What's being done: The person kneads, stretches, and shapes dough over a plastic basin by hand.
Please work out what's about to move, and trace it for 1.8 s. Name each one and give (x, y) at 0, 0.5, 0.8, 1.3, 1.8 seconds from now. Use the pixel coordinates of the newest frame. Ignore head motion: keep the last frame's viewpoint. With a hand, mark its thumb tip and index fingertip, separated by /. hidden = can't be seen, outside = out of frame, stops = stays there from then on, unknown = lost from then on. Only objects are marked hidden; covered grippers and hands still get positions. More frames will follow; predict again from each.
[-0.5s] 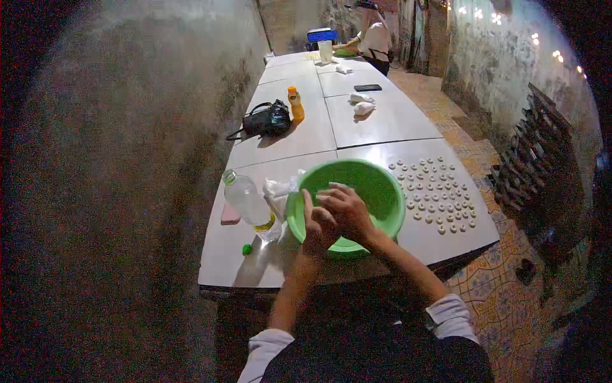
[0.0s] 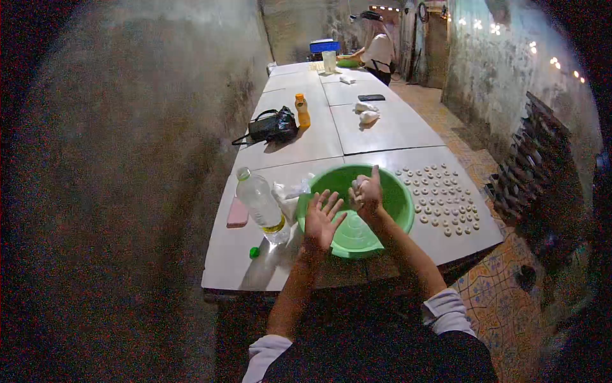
pale lump of dough: (360, 192) (343, 195) (332, 204) stops
left hand: (315, 193)/(328, 189) (336, 198)/(337, 185) (331, 199)/(335, 198) (324, 201)/(322, 197) (333, 202)/(337, 196)
right hand: (378, 164)/(365, 183) (347, 198)/(350, 175) (340, 210)/(337, 190) (350, 198)/(346, 191) (336, 214)/(329, 189)

